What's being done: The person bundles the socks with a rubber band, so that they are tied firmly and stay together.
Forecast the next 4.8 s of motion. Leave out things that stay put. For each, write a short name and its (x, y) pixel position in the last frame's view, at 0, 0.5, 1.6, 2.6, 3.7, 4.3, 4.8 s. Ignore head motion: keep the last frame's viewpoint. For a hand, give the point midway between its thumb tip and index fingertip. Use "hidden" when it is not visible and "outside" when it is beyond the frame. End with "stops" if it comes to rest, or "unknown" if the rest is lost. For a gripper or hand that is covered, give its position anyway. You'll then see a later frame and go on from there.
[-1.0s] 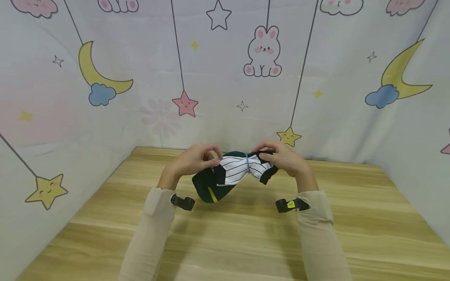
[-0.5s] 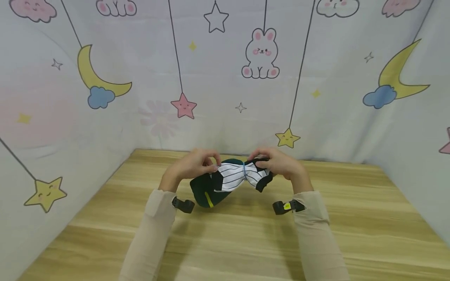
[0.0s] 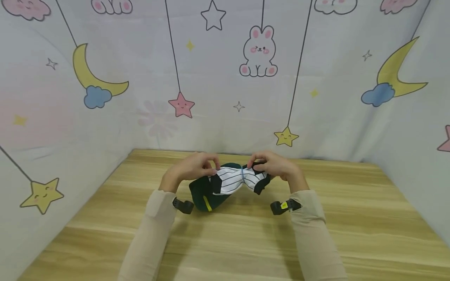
bundle of striped and dark green socks with blue rubber band: (231, 182) (229, 185) (227, 191) stops
left hand: (215, 171) (214, 174) (212, 183) (215, 183) (215, 195) (215, 196) (208, 181)
right hand: (247, 166) (245, 172) (246, 179) (240, 172) (228, 187) (228, 188) (242, 183)

